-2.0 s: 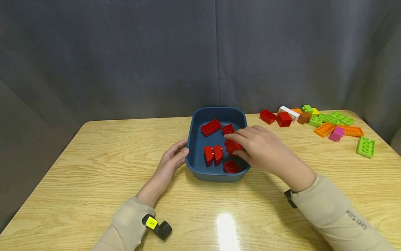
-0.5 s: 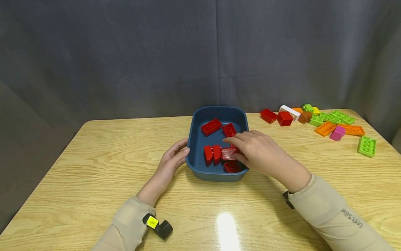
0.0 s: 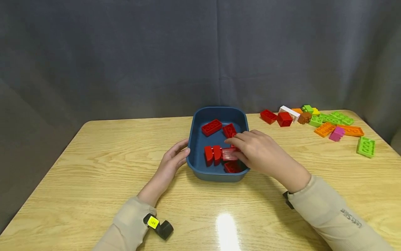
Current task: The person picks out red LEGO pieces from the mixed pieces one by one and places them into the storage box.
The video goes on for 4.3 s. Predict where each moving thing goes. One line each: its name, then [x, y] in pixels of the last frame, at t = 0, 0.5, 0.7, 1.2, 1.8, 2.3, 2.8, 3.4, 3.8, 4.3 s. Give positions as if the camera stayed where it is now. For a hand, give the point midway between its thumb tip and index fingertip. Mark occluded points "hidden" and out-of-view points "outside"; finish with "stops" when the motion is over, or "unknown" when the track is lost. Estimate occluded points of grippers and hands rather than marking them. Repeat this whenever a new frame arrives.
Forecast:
right hand: [229, 149] [236, 134] [242, 125] [255, 116] [262, 117] [259, 119] [257, 121] [257, 123] [256, 122] [256, 116]

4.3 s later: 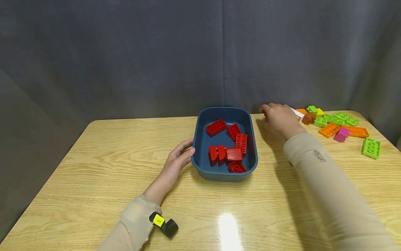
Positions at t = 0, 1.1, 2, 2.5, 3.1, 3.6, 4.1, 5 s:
low red LEGO brick: hidden [252, 110] [234, 125] [229, 136] [228, 139] stops
right hand: [260, 117] [245, 111] [227, 126] [223, 138] [224, 136] [238, 120] [257, 119] [275, 117]

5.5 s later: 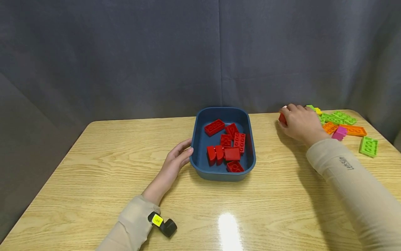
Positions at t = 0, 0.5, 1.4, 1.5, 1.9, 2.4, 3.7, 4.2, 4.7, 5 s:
tall red square LEGO block: [283, 119] [281, 120] [278, 123] [278, 123] [278, 124] [276, 122] [269, 121] [255, 122] [243, 134] [241, 136]
right hand: [277, 118] [275, 119] [276, 122] [275, 122] [274, 123] [271, 122] [261, 120] [248, 122] [236, 134] [234, 137]

